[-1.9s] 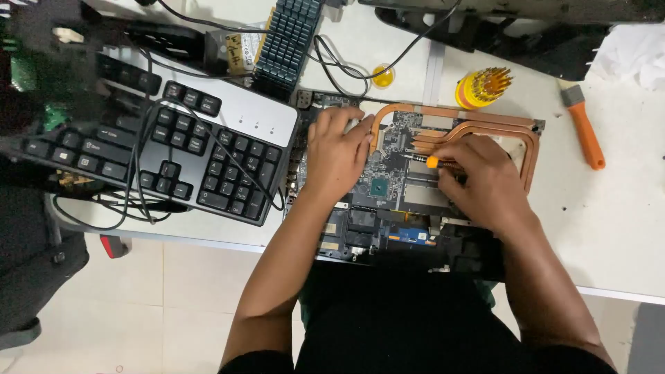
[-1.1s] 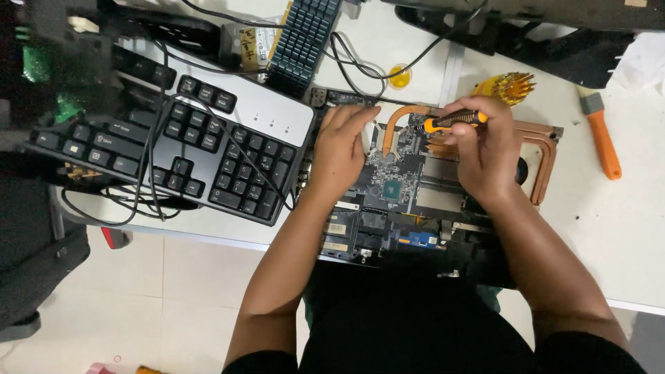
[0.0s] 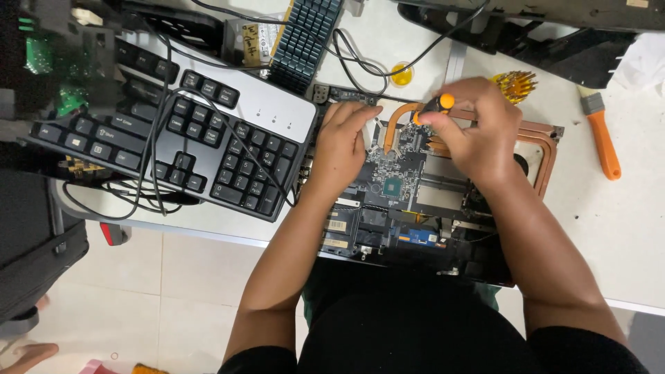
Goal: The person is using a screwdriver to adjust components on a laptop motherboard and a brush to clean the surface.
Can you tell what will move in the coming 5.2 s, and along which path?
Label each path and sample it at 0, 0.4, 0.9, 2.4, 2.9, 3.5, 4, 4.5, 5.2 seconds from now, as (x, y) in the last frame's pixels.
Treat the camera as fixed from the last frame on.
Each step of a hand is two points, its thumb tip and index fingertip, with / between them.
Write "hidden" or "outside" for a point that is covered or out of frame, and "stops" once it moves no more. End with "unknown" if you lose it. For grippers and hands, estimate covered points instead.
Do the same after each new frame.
orange and black screwdriver: (431, 109) (421, 113) (431, 113) (430, 122) (430, 123) (435, 114) (430, 117) (434, 114) (440, 117)
left hand: (356, 125)/(379, 111) (358, 123)/(379, 110) (363, 122)/(379, 111) (369, 122)/(379, 113) (369, 121)/(381, 112) (370, 121)/(380, 113) (386, 132)/(396, 123) (393, 122)/(402, 119) (392, 126)/(403, 126)
right hand: (424, 111)/(444, 85) (407, 119)/(412, 98) (433, 116)/(437, 94) (421, 130)/(436, 111) (428, 131)/(447, 116) (443, 118)/(452, 110) (431, 123)/(442, 109) (435, 119)/(449, 99) (463, 120)/(455, 108)

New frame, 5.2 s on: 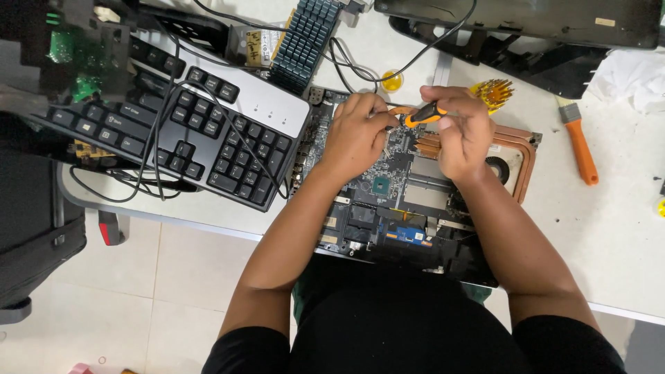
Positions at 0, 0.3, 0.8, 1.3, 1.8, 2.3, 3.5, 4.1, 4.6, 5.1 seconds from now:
orange and black screwdriver: (423, 115) (422, 118) (415, 115) (416, 109) (410, 119) (414, 116) (409, 114) (408, 119) stops
left hand: (382, 128)/(392, 128) (388, 131)/(392, 128) (393, 131)/(392, 127) (385, 136)/(391, 128) (393, 138)/(394, 125) (393, 136)/(392, 124) (391, 133)/(388, 128) (382, 132)/(391, 129) stops
right hand: (444, 118)/(437, 108) (428, 122)/(435, 107) (423, 118)/(426, 103) (424, 110)/(428, 95) (409, 122)/(415, 107) (413, 122)/(416, 108) (427, 115)/(419, 102) (406, 127)/(415, 109) (415, 123)/(420, 111) (414, 124)/(425, 111)

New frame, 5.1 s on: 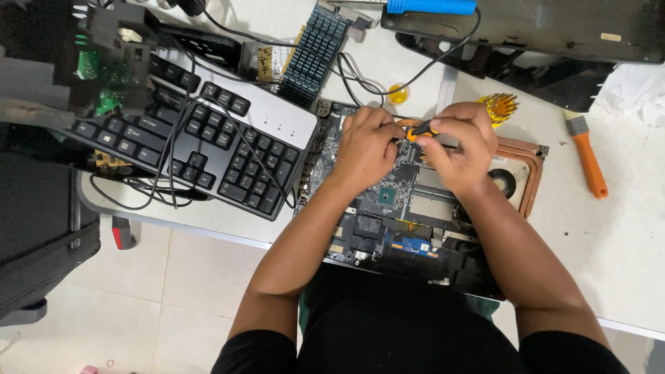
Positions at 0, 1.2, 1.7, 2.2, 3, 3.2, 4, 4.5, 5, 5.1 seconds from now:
orange and black screwdriver: (421, 131) (458, 148) (455, 149) (449, 146) (436, 141) (436, 137) (408, 133) stops
right hand: (423, 136)/(434, 123) (456, 149)/(467, 140) (447, 153)/(466, 143) (444, 147)/(459, 138) (439, 142)/(442, 139) (429, 135)/(437, 126) (407, 134)/(406, 117) (403, 138)/(408, 122) (407, 135)/(408, 120) (415, 131)/(415, 122)

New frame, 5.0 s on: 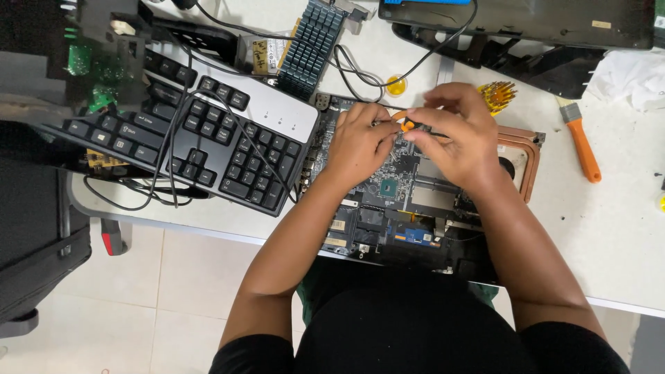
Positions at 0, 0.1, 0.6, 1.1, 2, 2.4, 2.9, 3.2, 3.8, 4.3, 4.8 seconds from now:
left hand: (393, 136)/(395, 133) (394, 136)/(396, 131) (394, 135)/(397, 132) (394, 136)/(396, 132) (393, 136)/(396, 130) (393, 135)/(397, 129) (393, 136)/(397, 130) (394, 136)/(398, 129) (388, 128)/(396, 119) (377, 124)/(371, 98) (390, 132)/(378, 97)
right hand: (409, 124)/(410, 109) (416, 120)/(417, 111) (418, 119)/(416, 108) (425, 115)/(420, 106) (412, 124)/(416, 110) (434, 110)/(414, 107) (423, 112)/(410, 110) (424, 112)/(418, 102) (420, 120)/(427, 101) (416, 123)/(413, 104) (425, 112)/(417, 102)

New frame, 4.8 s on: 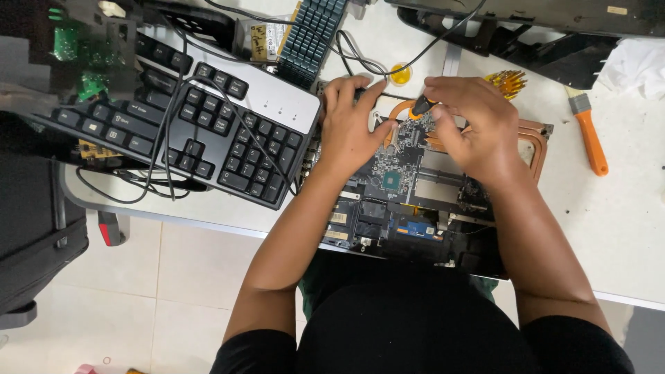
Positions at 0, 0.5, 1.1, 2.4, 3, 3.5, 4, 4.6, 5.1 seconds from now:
orange and black screwdriver: (421, 107) (422, 113) (450, 128) (442, 140) (443, 134) (436, 134) (431, 126) hidden hidden
left hand: (394, 123)/(383, 85) (391, 124)/(391, 99) (392, 122)/(400, 122) (392, 126)/(402, 123) (392, 125)/(400, 102) (392, 125)/(401, 108) (401, 132)/(397, 136) (391, 129)/(398, 129) (386, 133)/(400, 126)
right hand: (433, 102)/(425, 91) (425, 115)/(424, 100) (450, 130)/(478, 123) (444, 141)/(439, 130) (444, 138)/(443, 127) (443, 138)/(436, 129) (433, 136)/(431, 123) (432, 108)/(450, 123) (400, 134)/(403, 114)

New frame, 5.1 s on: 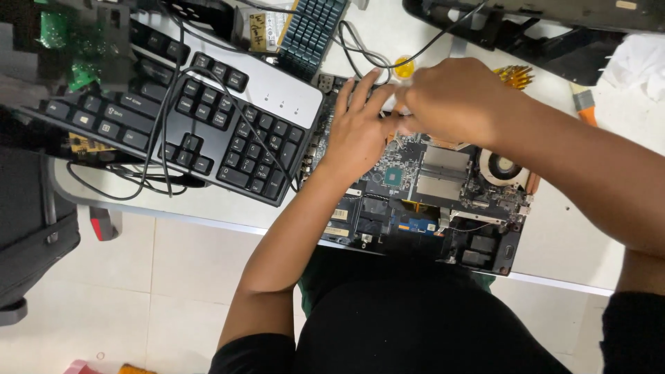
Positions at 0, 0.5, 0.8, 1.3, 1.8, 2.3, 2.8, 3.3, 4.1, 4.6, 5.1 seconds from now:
orange and black screwdriver: hidden hidden (411, 79) (419, 103) (424, 102) (430, 99) (426, 99) (424, 100) (430, 102) (427, 97) (471, 98)
right hand: (404, 128)/(406, 108) (447, 112)/(406, 101) (391, 89)/(405, 70) (427, 103)/(418, 92) (421, 111)/(433, 89) (419, 106)/(439, 89) (414, 106)/(425, 87) (426, 102)/(422, 83) (424, 103)/(422, 78) (422, 99)/(424, 84) (481, 105)/(497, 82)

